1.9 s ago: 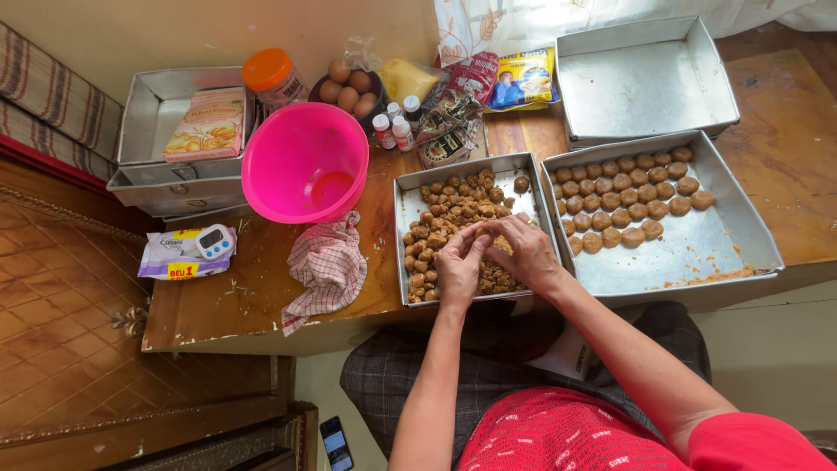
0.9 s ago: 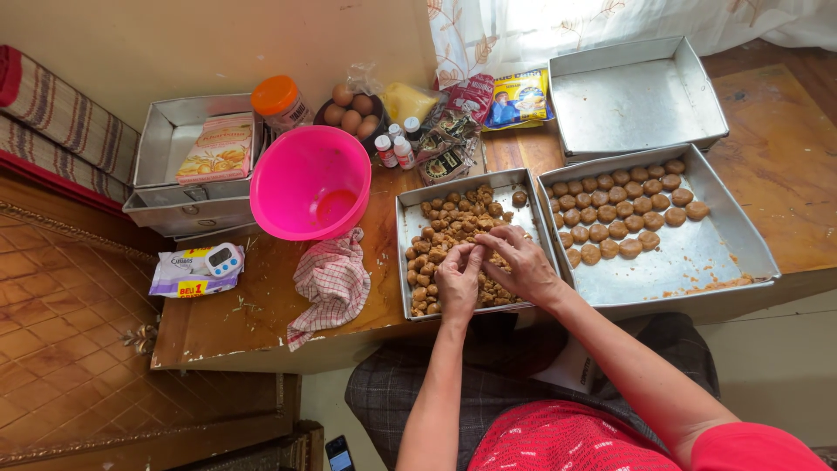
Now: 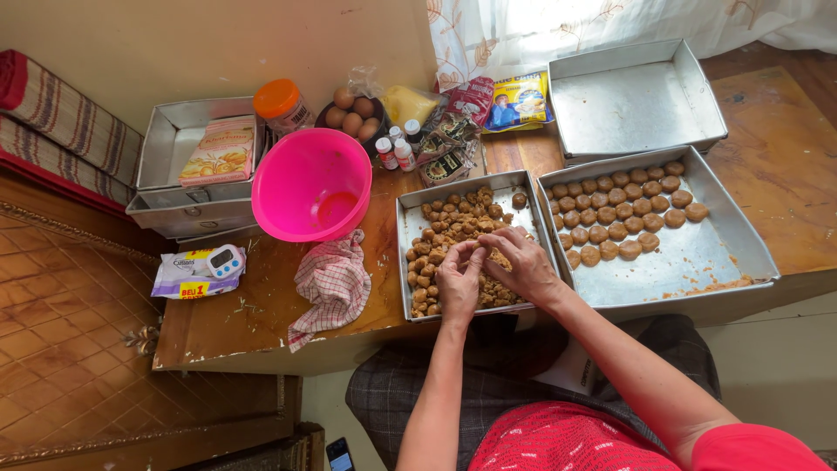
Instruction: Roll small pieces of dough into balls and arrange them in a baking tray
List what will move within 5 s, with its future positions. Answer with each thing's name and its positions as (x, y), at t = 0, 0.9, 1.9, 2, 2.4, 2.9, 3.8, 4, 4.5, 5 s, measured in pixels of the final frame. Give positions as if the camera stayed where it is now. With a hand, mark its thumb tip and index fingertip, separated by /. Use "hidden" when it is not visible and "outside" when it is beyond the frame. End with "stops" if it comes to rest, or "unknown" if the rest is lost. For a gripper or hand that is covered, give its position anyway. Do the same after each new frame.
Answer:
brown dough ball: (483, 247) (484, 250) (485, 252) (486, 252) (486, 252) (487, 246) (484, 237) (538, 233) (672, 236) (669, 236)
right hand: (485, 257)/(478, 239) (485, 259)/(482, 244) (483, 260)/(480, 245) (484, 259)/(480, 244) (484, 260)/(478, 240) (481, 260)/(482, 244) (486, 250)/(484, 234) (531, 238)/(532, 224) (660, 230)/(673, 225) (671, 236)/(672, 226)

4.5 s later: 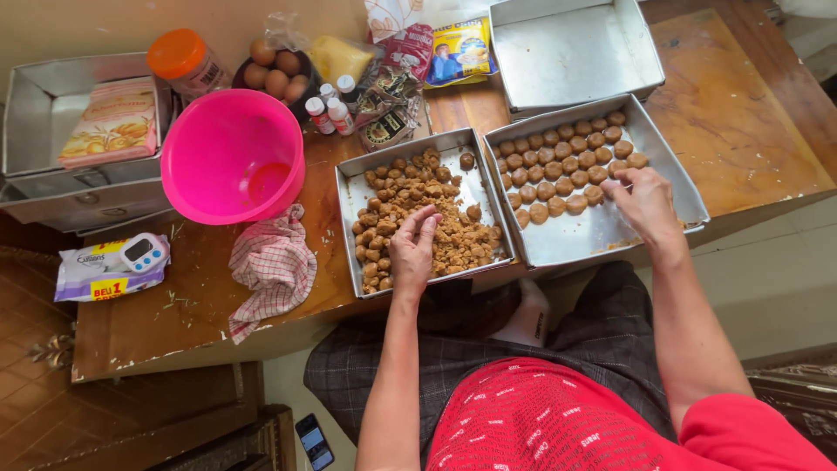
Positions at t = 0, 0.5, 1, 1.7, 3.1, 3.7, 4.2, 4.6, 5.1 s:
left hand: (433, 218)/(434, 206) (434, 220)/(435, 208) (429, 221)/(429, 208) (438, 235)/(439, 219) (440, 241)/(437, 222) stops
right hand: (603, 182)/(615, 176) (613, 187)/(614, 177) (613, 179)/(615, 168) (451, 253)/(452, 231) (444, 237)/(462, 239) (446, 236)/(465, 240) (451, 231)/(466, 234) (464, 219)/(458, 207) (456, 223)/(470, 239)

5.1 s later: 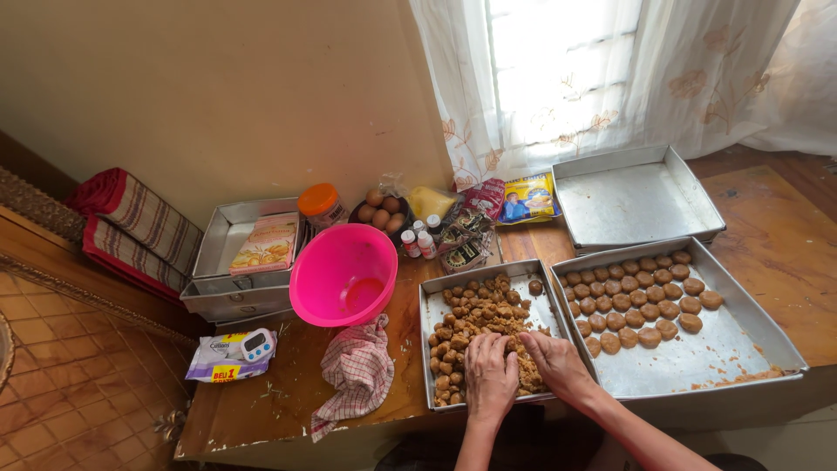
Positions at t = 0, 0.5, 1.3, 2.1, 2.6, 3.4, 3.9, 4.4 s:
right hand: (523, 339)/(537, 356) (524, 337)/(524, 335) (520, 342)/(528, 352) (525, 344)/(537, 362) (532, 338)/(525, 341) (529, 339)/(540, 352) (526, 335)/(523, 331) (530, 337)/(537, 355)

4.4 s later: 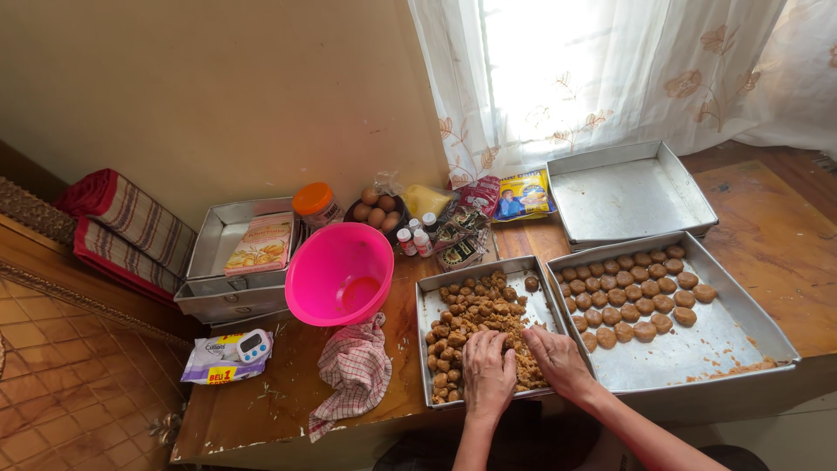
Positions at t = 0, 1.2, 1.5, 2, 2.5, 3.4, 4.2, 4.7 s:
right hand: (527, 334)/(534, 352) (516, 340)/(516, 327) (522, 337)/(522, 338) (523, 333)/(510, 326) (520, 342)/(515, 329) (507, 351)/(501, 330) stops

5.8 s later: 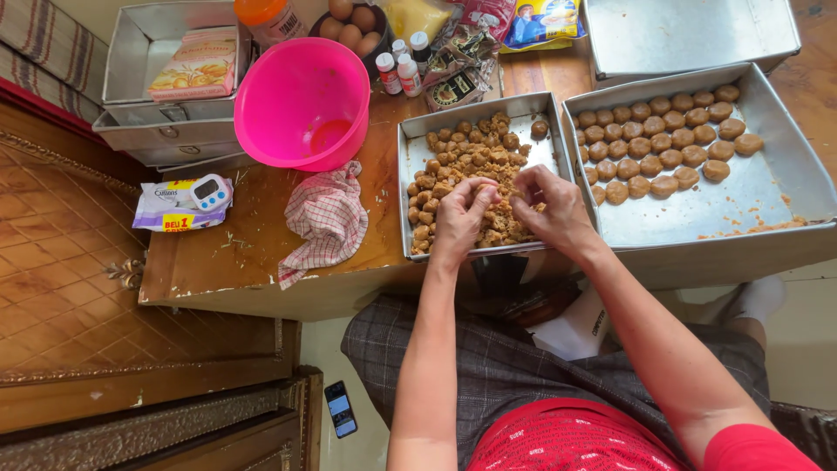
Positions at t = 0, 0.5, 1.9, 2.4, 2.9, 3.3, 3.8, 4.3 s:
small piece of brown dough: (485, 192) (493, 192) (504, 193) (509, 189) (493, 194) stops
left hand: (495, 187)/(499, 182) (507, 194)/(504, 178) (512, 194)/(517, 186) (506, 189)/(513, 188) (499, 187)/(507, 183) stops
right hand: (511, 199)/(516, 189) (507, 202)/(506, 192) (498, 207)/(498, 187) (513, 192)/(514, 178) (524, 178)/(511, 171) (530, 176)/(534, 204) (523, 176)/(527, 195) (520, 180)/(519, 190)

